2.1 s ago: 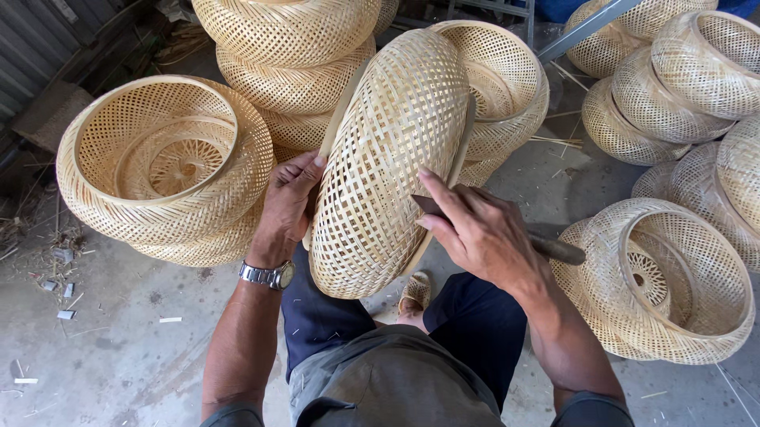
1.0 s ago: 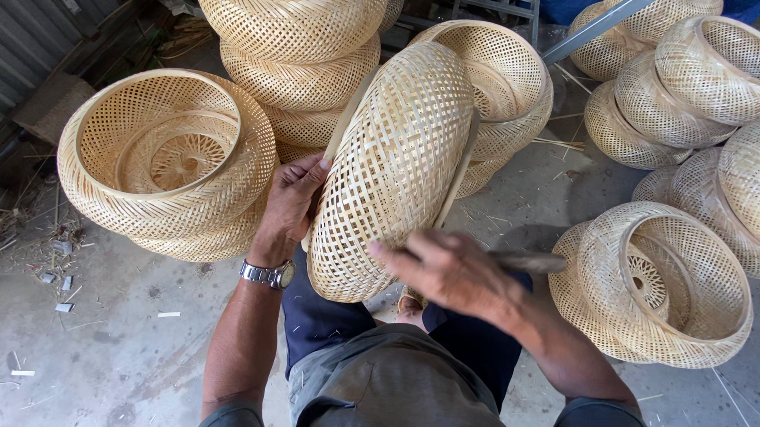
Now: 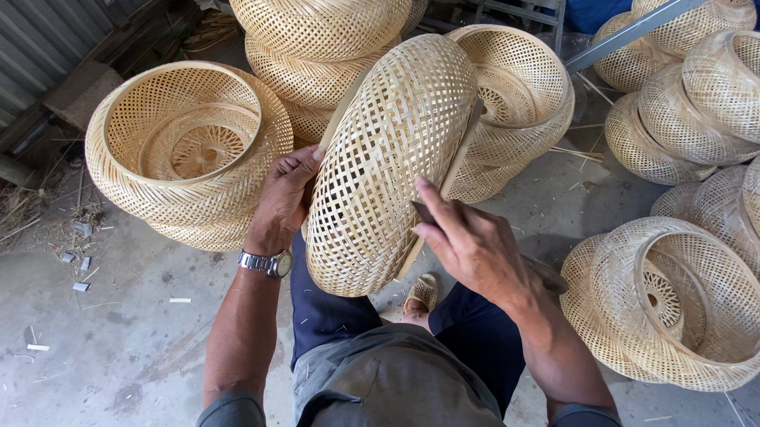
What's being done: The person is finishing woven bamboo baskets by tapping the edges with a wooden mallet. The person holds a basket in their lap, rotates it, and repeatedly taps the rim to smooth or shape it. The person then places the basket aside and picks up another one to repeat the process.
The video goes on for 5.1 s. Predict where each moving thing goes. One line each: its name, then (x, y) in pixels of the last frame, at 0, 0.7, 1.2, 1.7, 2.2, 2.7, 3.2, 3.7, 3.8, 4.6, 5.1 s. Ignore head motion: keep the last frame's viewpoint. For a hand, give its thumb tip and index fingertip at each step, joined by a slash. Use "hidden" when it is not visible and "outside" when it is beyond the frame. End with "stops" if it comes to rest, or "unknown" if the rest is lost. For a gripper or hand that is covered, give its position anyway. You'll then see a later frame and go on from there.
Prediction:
round woven bamboo basket: (392, 166) (393, 169) (389, 162) (391, 176) (402, 195) (417, 201) (417, 209) (416, 209) (418, 212) (433, 203) (439, 189)
wooden-handled knife: (493, 247) (484, 243) (450, 266) (455, 251) (472, 251) (496, 256) (492, 255) (484, 252) (485, 250) (495, 229) (508, 242)
left hand: (320, 153)/(334, 145) (324, 154)/(339, 148) (324, 146)/(338, 140) (329, 121)/(348, 132) (348, 140)/(367, 140) (382, 156)/(400, 147) (364, 144)/(381, 157) (347, 139)/(380, 153) (336, 147)/(377, 162) (365, 213)/(382, 213) (368, 213)/(383, 210)
right hand: (416, 231)/(421, 180) (396, 235)/(376, 203) (424, 230)/(427, 235) (441, 212)/(443, 220) (463, 206)/(462, 214) (497, 208)/(489, 209) (491, 215)/(486, 218) (481, 210)/(479, 216) (482, 203)/(481, 212) (500, 167)/(500, 177) (530, 166)/(508, 175)

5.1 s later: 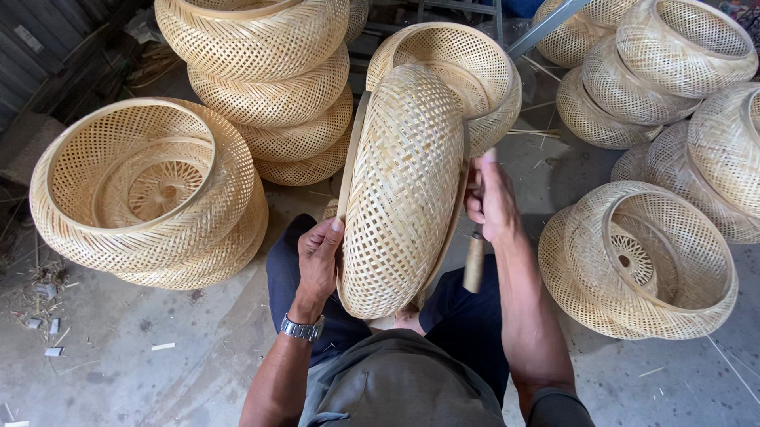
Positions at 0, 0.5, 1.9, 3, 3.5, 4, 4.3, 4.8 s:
round woven bamboo basket: (401, 190) (397, 185) (382, 203) (388, 203) (385, 131) (366, 120) (352, 117) (383, 115)
wooden-handled knife: (476, 231) hidden (445, 265) (449, 224) (488, 228) (462, 266) (466, 264) (493, 275)
left hand: (336, 225)/(351, 219) (321, 227)/(335, 228) (325, 169)/(336, 173) (317, 217)/(334, 218) (274, 183)/(295, 177) (241, 217)/(269, 194) (237, 222)/(262, 197) (275, 206)/(292, 192)
right hand: (484, 155)/(466, 166) (482, 201)/(472, 180) (429, 228)/(427, 225) (436, 173)/(435, 175) (486, 173)/(486, 170) (485, 203)/(463, 208) (494, 204)/(467, 207) (525, 205)/(498, 219)

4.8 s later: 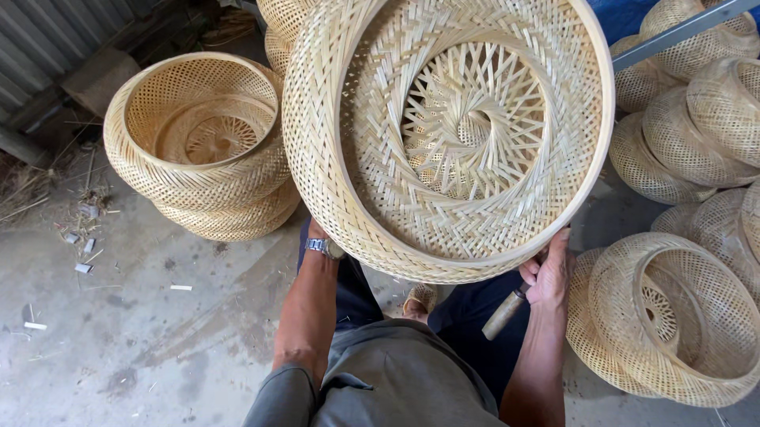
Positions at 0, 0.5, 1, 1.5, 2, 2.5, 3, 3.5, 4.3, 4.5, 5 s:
round woven bamboo basket: (448, 119) (439, 116) (428, 115) (439, 107) (429, 97) (367, 70) (343, 78) (341, 86) (347, 66) (371, 54) (556, 41)
wooden-handled knife: (522, 291) (527, 291) (528, 287) (518, 284) (503, 286) (526, 283) (612, 235) (614, 223) (482, 315) (462, 335) (485, 349)
left hand: (325, 184)/(343, 174) (331, 165)/(350, 155) (335, 159)/(356, 149) (335, 153)/(357, 143) (329, 146)/(352, 136) (301, 147)/(323, 134) (291, 155)/(313, 143) (292, 155)/(315, 144) (290, 158)/(310, 145) (296, 145)/(312, 130) outside
right hand: (571, 229)/(538, 239) (564, 241)/(542, 240) (563, 237)/(539, 239) (565, 237)/(535, 243) (554, 241)/(526, 243) (563, 231)/(540, 216) (544, 197)/(599, 148) (517, 187)/(550, 133) (509, 257)/(489, 251) (473, 288)/(457, 287) (487, 307)/(474, 295)

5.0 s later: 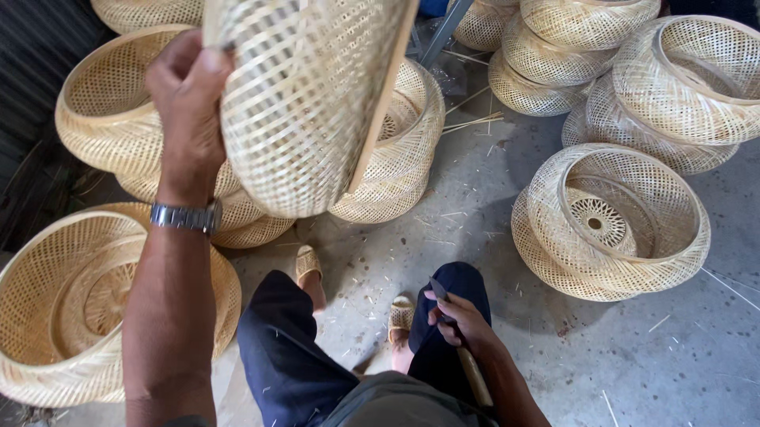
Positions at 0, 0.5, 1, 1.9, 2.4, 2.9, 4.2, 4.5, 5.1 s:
round woven bamboo basket: (309, 74) (388, 27) (372, 40) (371, 60) (368, 50) (369, 50) (364, 72) stops
wooden-handled knife: (461, 344) (464, 344) (466, 329) (465, 324) (462, 323) (460, 319) (478, 333) (474, 334) (441, 349)
left hand: (219, 55)/(237, 45) (375, 5)/outside (420, 90)/(392, 56) (422, 136)/(405, 100) (414, 127)/(392, 95) (411, 122)/(391, 95) (342, 359)/(337, 323) (350, 351)/(319, 308) (294, 336)/(277, 323)
right hand: (443, 304)/(428, 296) (453, 304)/(435, 301) (456, 312)/(439, 309) (456, 311)/(438, 307) (455, 312)/(436, 310) (452, 305)/(434, 302) (464, 293)/(444, 285) (459, 291)/(442, 283) (400, 322)/(395, 321)

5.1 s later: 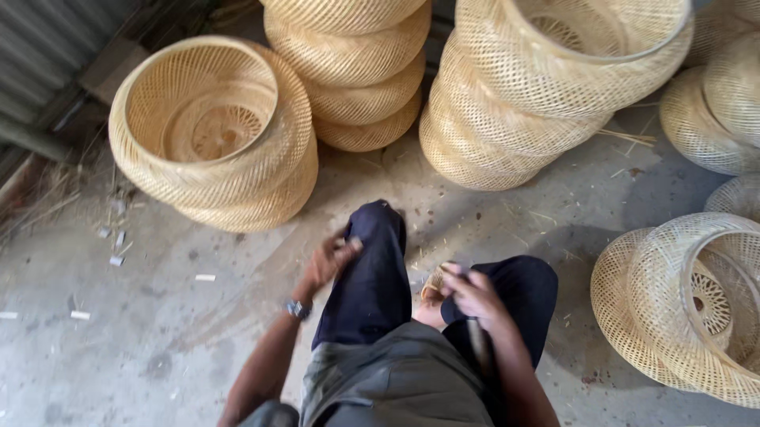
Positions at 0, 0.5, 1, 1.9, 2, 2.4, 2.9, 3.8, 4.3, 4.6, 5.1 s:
wooden-handled knife: (473, 320) (466, 310) (477, 307) (583, 232) (579, 205) (578, 148) (598, 124) (594, 125) (584, 123) (564, 145) (475, 181)
left hand: (354, 241)/(342, 222) (361, 264)/(362, 233) (359, 230)/(338, 199) (366, 223)/(351, 196) (362, 216)/(344, 197) (348, 219)/(331, 204) stops
right hand: (448, 278)/(441, 275) (461, 278)/(451, 270) (478, 277)/(460, 267) (576, 213)/(570, 216) (573, 186)/(575, 184) (560, 135)/(572, 116) (546, 112)/(553, 71) (551, 101)/(541, 80) (551, 101)/(545, 83) (539, 101)/(537, 85) (450, 175)/(441, 160)

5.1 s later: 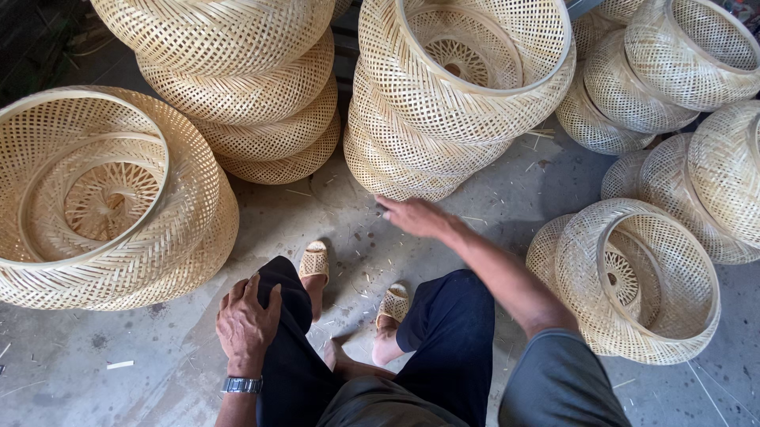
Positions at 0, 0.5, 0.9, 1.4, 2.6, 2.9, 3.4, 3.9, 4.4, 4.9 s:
wooden-handled knife: (410, 217) (394, 336) (396, 329) (463, 294) (608, 306) (614, 311) (627, 327) (692, 347) (749, 353) (737, 326)
round woven bamboo basket: (638, 280) (638, 280) (638, 280) (638, 280) (651, 284) (656, 289) (649, 295) (615, 306) (625, 300) (583, 297)
right hand: (383, 216)/(371, 199) (362, 304)/(366, 310) (367, 299)/(372, 299) (459, 249)/(446, 244) (582, 281)/(614, 283) (584, 282)/(614, 286) (622, 276)/(633, 290) (681, 295)/(682, 312) (712, 307)/(710, 311) (671, 294)/(668, 286)

